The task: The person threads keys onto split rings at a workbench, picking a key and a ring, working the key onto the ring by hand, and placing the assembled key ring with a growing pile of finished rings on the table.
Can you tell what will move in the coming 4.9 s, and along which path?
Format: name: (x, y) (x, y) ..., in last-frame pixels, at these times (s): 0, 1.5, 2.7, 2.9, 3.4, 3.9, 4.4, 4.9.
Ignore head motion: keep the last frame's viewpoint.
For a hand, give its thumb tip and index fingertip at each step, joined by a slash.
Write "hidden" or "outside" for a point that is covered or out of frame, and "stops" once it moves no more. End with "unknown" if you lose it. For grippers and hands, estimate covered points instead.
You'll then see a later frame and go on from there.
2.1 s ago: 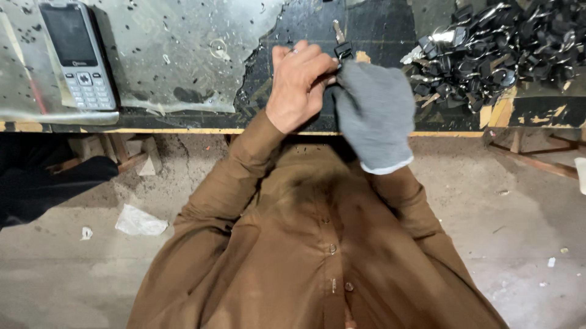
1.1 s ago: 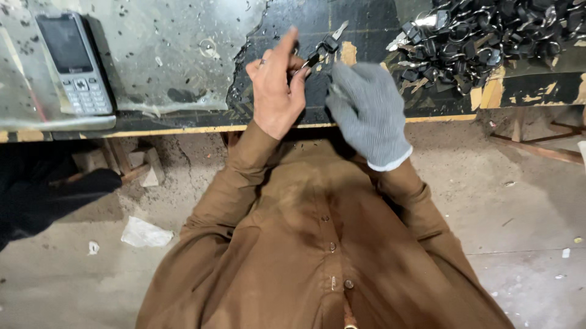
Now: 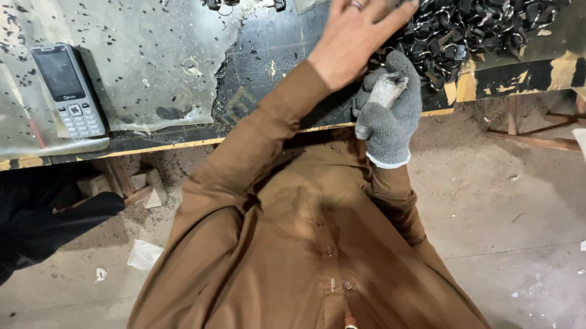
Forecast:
tape-wrapped hand tool: (385, 91) (321, 84) (349, 113) (338, 129) (353, 83) (334, 84) (317, 84) (313, 83)
black-headed keys on a ring: hidden (307, 64) (317, 126) (308, 117) (311, 71) (308, 67) (303, 63) (301, 61)
left hand: (364, 39)/outside (295, 81)/(290, 57) (312, 131)/(312, 119) (292, 115)/(298, 103) (300, 81)/(308, 65) (290, 89)/(300, 80) stops
right hand: (371, 106)/(394, 57) (316, 85)/(314, 64) (326, 129)/(337, 87) (318, 139)/(315, 112) (332, 79)/(355, 54) (310, 99)/(304, 85) (312, 90)/(316, 68) (304, 93)/(302, 80)

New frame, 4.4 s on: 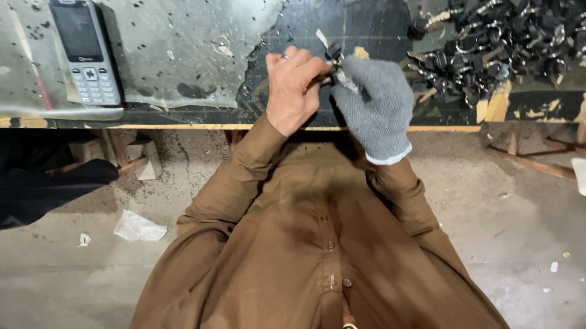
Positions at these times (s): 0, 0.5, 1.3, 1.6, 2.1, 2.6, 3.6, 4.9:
tape-wrapped hand tool: (346, 81) (343, 80) (337, 78) (328, 95) (411, 91) (397, 106) hidden hidden
left hand: (319, 79)/(328, 73) (319, 79)/(325, 72) (320, 77)/(309, 37) (309, 79)/(304, 49) (284, 58)/(308, 20) (345, 74)/(372, 43) (321, 80)/(329, 72) (324, 87)/(324, 54)
right hand: (339, 86)/(348, 64) (331, 88)/(331, 74) (331, 83)/(328, 63) (323, 107)/(327, 79) (414, 100)/(429, 53) (367, 116)/(405, 86) (339, 89)/(340, 73) (335, 85)/(335, 59)

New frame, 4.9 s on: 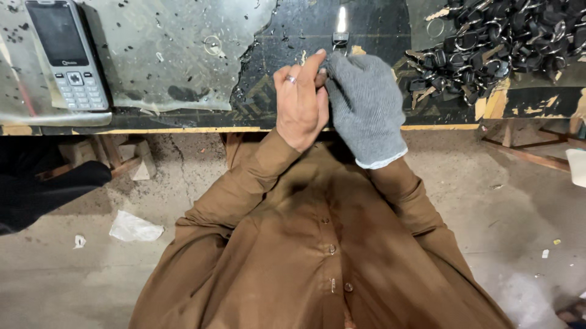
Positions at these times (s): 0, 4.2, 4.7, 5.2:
right hand: (331, 85)/(330, 58) (347, 105)/(371, 73) (348, 101)/(373, 72) (354, 105)/(381, 69)

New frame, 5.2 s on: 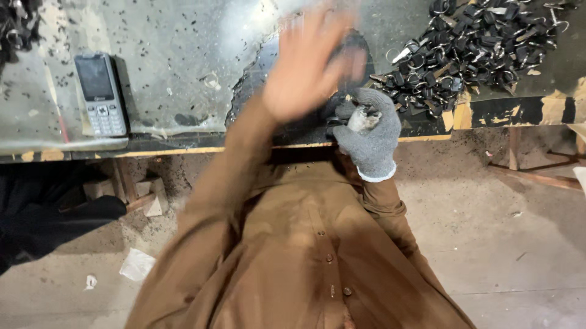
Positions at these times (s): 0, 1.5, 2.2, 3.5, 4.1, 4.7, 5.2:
tape-wrapped hand tool: (363, 120) (355, 140) (352, 129) (329, 106) (320, 100) hidden hidden
black-headed keys on a ring: hidden (278, 128) (331, 125) (309, 87) (309, 74) (311, 79) (300, 95)
left hand: (351, 54)/(351, 13) (265, 137)/(271, 124) (327, 127)/(329, 115) (306, 101)/(305, 94) (299, 94)/(301, 70) (302, 116)/(292, 85) (289, 117)/(281, 95)
right hand: (338, 126)/(359, 94) (336, 146)/(342, 113) (331, 128)/(339, 102) (323, 110)/(324, 89) (319, 106)/(320, 88) (308, 105)/(306, 86) (300, 123)/(297, 106)

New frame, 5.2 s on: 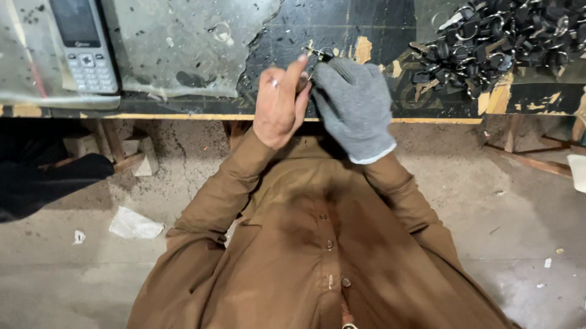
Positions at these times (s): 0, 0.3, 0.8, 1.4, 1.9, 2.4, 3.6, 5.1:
tape-wrapped hand tool: hidden hidden (423, 101) (348, 129) hidden hidden hidden (408, 96)
black-headed keys on a ring: (320, 58) (319, 85) hidden hidden hidden hidden hidden hidden
black-headed keys on a ring: hidden hidden hidden (326, 138) (342, 36) (340, 49) (341, 43) hidden
left hand: (303, 84)/(299, 57) (307, 107)/(310, 71) (407, 58)/(456, 2) (313, 147)/(316, 117) (323, 61)/(340, 40) (315, 80)/(327, 71) (319, 71)/(317, 38) unknown
right hand: (317, 92)/(316, 72) (352, 89)/(345, 67) (405, 114)/(436, 68) (328, 133)/(335, 112) (363, 81)/(378, 54) (336, 83)/(338, 70) (334, 83)/(337, 60) (392, 103)/(418, 65)

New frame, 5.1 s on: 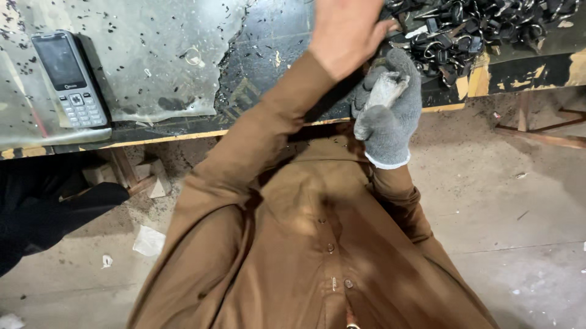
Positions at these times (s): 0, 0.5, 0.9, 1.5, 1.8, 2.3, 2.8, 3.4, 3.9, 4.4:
tape-wrapped hand tool: (385, 90) (362, 96) (328, 86) (318, 83) (338, 87) (327, 98) (317, 78) (318, 75) (316, 71) hidden
black-headed keys on a ring: hidden (338, 99) (318, 62) (315, 53) (311, 59) (298, 48) (301, 56) (304, 54) (304, 50) (304, 44)
right hand: (369, 100)/(392, 59) (334, 100)/(348, 66) (322, 97)/(323, 71) (313, 85)/(314, 72) (321, 89)/(324, 76) (331, 96)/(333, 71) (312, 82)/(312, 59) (312, 79)/(313, 56) (311, 75)/(312, 52) (307, 71)/(308, 60)

